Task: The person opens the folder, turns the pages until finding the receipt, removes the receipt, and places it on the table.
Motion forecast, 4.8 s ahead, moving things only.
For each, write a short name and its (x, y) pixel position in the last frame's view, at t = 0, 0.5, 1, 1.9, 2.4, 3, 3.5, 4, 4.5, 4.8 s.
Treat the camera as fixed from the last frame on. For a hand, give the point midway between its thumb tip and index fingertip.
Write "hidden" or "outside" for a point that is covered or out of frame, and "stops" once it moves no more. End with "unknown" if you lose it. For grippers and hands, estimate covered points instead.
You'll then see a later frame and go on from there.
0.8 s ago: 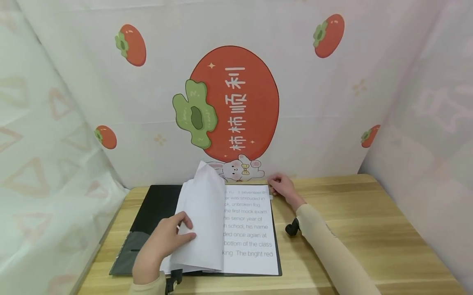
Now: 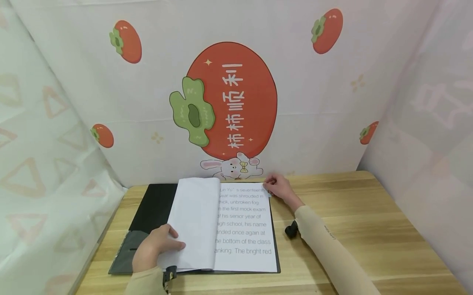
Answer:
white printed page: (244, 226) (244, 226) (244, 227) (245, 225) (236, 213) (231, 209) (230, 208) (214, 216) (198, 220) (195, 223)
yellow receipt: hidden hidden hidden hidden (254, 223) (254, 223) (254, 223) (254, 223) (254, 223) (242, 233)
left hand: (178, 244) (180, 245) (180, 237) (234, 228) (259, 233) (255, 240) (243, 237) (203, 230) (179, 237) (172, 247)
right hand: (265, 185) (266, 185) (266, 184) (262, 180) (240, 168) (234, 162) (255, 174) (265, 188) (265, 203) (257, 212)

